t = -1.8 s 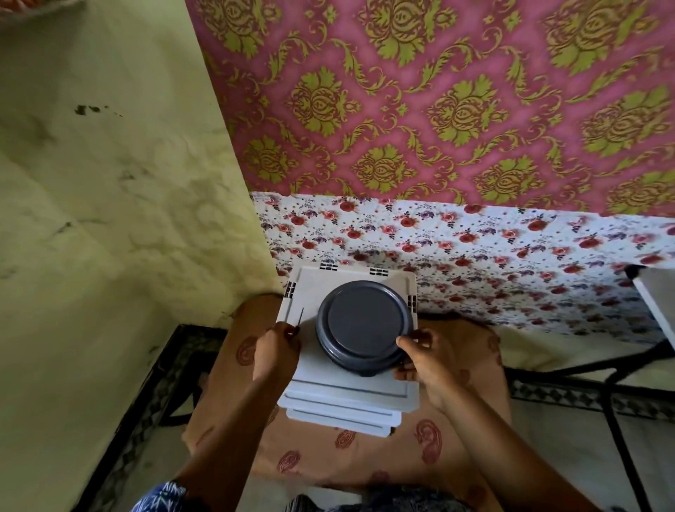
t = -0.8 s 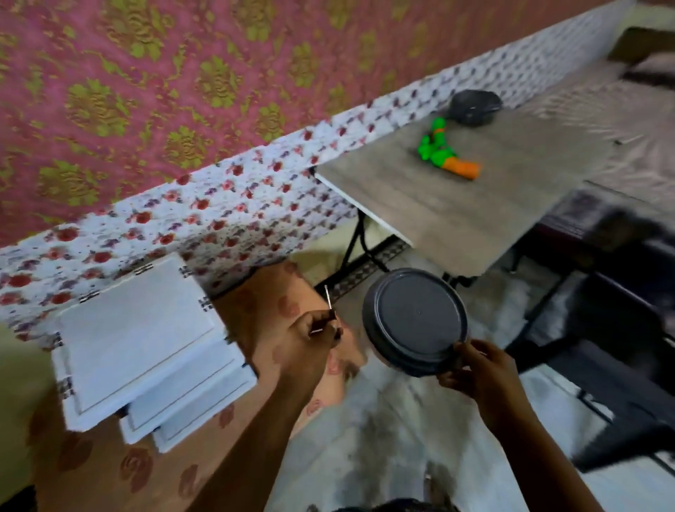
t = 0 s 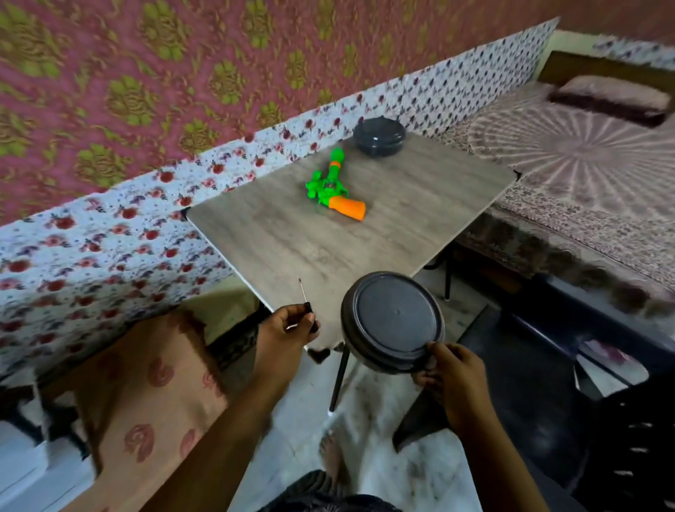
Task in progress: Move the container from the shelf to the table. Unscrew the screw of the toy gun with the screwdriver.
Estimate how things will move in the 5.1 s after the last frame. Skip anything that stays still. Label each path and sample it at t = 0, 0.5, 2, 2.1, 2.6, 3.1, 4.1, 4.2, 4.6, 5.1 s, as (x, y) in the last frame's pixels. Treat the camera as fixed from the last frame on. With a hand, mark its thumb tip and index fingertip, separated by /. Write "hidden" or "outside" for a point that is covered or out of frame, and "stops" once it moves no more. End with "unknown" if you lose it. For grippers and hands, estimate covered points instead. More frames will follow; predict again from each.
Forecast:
round dark grey lidded container: (392, 321) (383, 221) (420, 167) (420, 166) (415, 167) stops
small black-handled screwdriver: (307, 304) (312, 217) (383, 175) (381, 177) (330, 199) (315, 209) (349, 195) (354, 194) (364, 197) (364, 182)
left hand: (309, 314)/(311, 309) (314, 225)/(316, 220) (387, 180)/(387, 175) (384, 182)/(384, 176) (335, 203)/(332, 198) (324, 209)/(315, 213) (348, 196)/(351, 195) (353, 196)/(355, 194) (365, 198)/(368, 194) (354, 197)/(350, 210)
right hand: (431, 343)/(426, 344) (412, 229)/(409, 233) (442, 158)/(442, 163) (443, 156)/(447, 160) (378, 175)/(372, 182) (367, 194)/(365, 196) (362, 192)/(364, 195) (363, 193)/(365, 197) (364, 190)/(368, 195) (365, 183)/(367, 181)

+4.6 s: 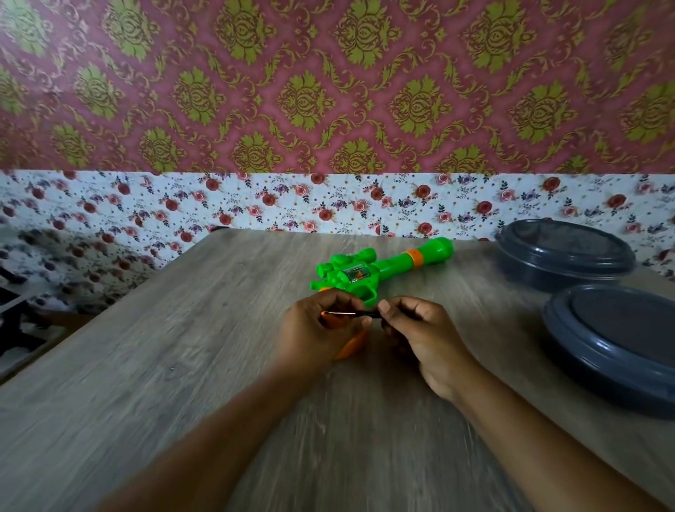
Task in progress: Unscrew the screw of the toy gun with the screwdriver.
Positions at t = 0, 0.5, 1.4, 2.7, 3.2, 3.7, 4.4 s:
small black-handled screwdriver: (362, 314) (403, 290) (395, 295) (377, 312) (369, 315) (378, 319) (373, 325)
green and orange toy gun: (360, 277) (358, 278) (358, 265) (359, 260) stops
left hand: (370, 320)/(364, 310) (362, 307)/(329, 323) (304, 275)/(337, 281) (305, 269)/(351, 276) (311, 278)/(359, 285) (329, 290)/(355, 279) (321, 276)/(356, 280)
right hand: (377, 302)/(376, 316) (409, 295)/(407, 290) (396, 296)/(397, 294) (354, 308)/(356, 313) (356, 316)/(345, 317) (355, 318)/(363, 321) (356, 326)/(364, 327)

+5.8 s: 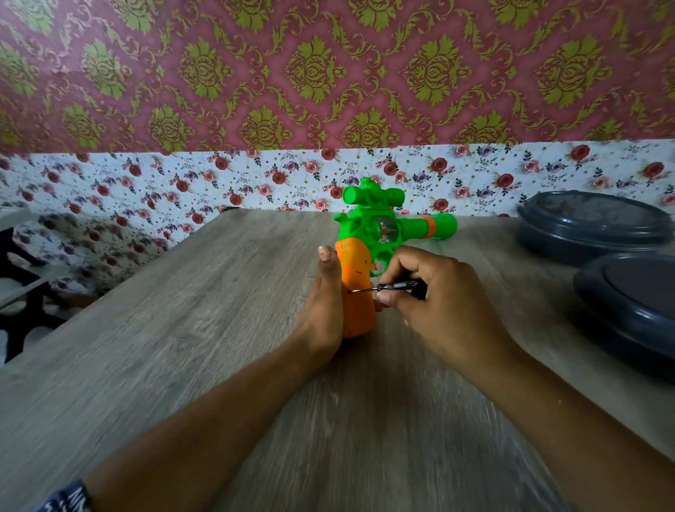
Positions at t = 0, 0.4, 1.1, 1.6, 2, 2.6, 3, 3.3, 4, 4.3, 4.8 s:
small black-handled screwdriver: (392, 286) (377, 288) (366, 294) (372, 291) (391, 288) (380, 292) (376, 290) (397, 287) (386, 293) (402, 257) (396, 268)
left hand: (325, 239)/(360, 248) (329, 244)/(361, 247) (332, 241)/(355, 245) (333, 239)/(362, 247) (324, 243)/(375, 265) (333, 242)/(374, 259) (325, 245)/(377, 260) (322, 246)/(371, 255) (318, 244)/(377, 262) (314, 242)/(376, 258) (329, 247)/(394, 257)
right hand: (372, 291)/(383, 290) (373, 270)/(389, 298) (364, 281)/(380, 301) (365, 268)/(388, 301) (368, 288)/(376, 295) (372, 273)/(396, 301) (367, 269)/(389, 290) (367, 279)/(387, 293) (367, 292)/(379, 296) (388, 261)/(391, 260) (364, 272)/(381, 290)

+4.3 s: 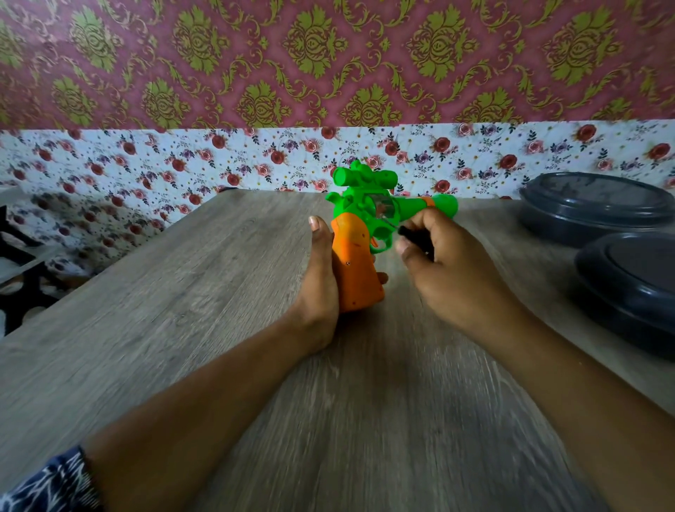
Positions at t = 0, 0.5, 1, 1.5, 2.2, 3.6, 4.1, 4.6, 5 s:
small black-handled screwdriver: (404, 232) (398, 243) (377, 259) (373, 264) (459, 272) (413, 238) (391, 270) (456, 264) (501, 260)
orange battery cover: (360, 273) (360, 273) (360, 273) (360, 273) (360, 273) (360, 273) (372, 272) (382, 266) (481, 255)
tiny metal screw: (346, 265) (352, 269) (357, 272) (357, 272) hidden hidden hidden hidden (451, 290)
left hand: (315, 217)/(377, 234) (330, 222)/(396, 233) (330, 224)/(396, 257) (330, 224)/(399, 247) (326, 222)/(373, 229) (370, 246)/(359, 238) (325, 224)/(386, 242) (319, 221)/(396, 240) (328, 221)/(376, 234)
right hand: (390, 236)/(392, 235) (365, 247)/(382, 265) (364, 267)/(357, 256) (360, 263)/(361, 257) (458, 282)/(462, 285) (405, 238)/(394, 243) (354, 280)/(369, 278) (363, 262)/(387, 285) (470, 268)/(493, 278)

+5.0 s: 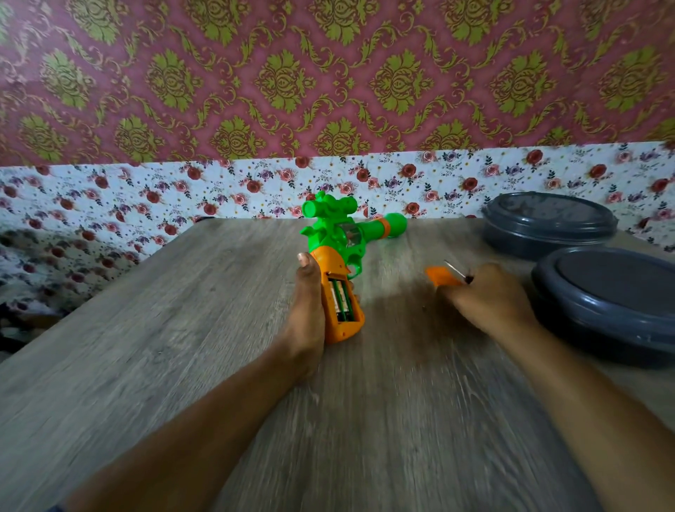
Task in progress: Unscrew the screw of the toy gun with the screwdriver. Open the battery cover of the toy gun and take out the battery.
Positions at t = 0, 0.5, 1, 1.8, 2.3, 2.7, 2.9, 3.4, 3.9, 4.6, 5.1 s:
small black-handled screwdriver: (466, 278) (452, 272) (386, 259) (349, 266) (361, 264) (369, 257) (374, 255) (371, 254) (377, 255) (371, 253) (368, 253)
green and orange toy gun: (340, 236) (343, 237) (333, 237) (326, 238) (333, 239) (340, 237) stops
orange battery cover: (443, 278) (440, 296) stops
left hand: (303, 252)/(349, 260) (343, 278)/(331, 253) (302, 253)/(318, 255) (305, 254)/(324, 252) (317, 253)/(328, 250) (314, 254)/(332, 248) (320, 256)/(335, 251) (335, 258)/(337, 250) (333, 259)/(336, 252) (319, 259)/(337, 260) (322, 260)/(336, 255)
right hand: (440, 286)/(461, 295) (448, 275)/(450, 268) (382, 255)/(376, 254) (343, 268)/(330, 266) (339, 258)/(337, 266) (349, 251)/(349, 254) (351, 245)/(357, 255) (356, 241)/(357, 255) (363, 239)/(359, 255) (348, 249)/(351, 260) (349, 250)/(347, 262)

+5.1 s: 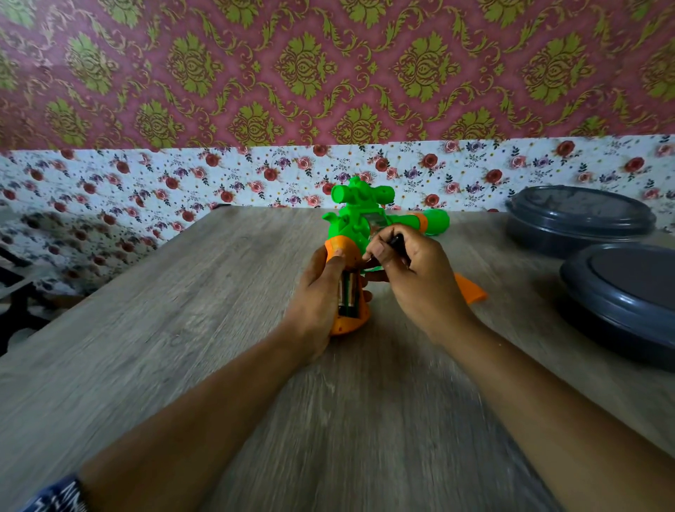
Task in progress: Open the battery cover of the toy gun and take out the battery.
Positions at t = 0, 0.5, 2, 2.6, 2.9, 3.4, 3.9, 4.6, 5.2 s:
small black-handled screwdriver: (389, 243) (401, 242) (392, 238) (388, 245) (385, 244) (396, 237) (393, 223) (371, 273) (382, 261)
right hand: (369, 239)/(367, 251) (390, 232)/(381, 249) (374, 230)/(367, 236) (371, 239)/(366, 250) (364, 241)/(364, 253) (391, 225)/(381, 242) (380, 222)/(376, 242) (354, 269)/(350, 271) (351, 262)/(373, 270)

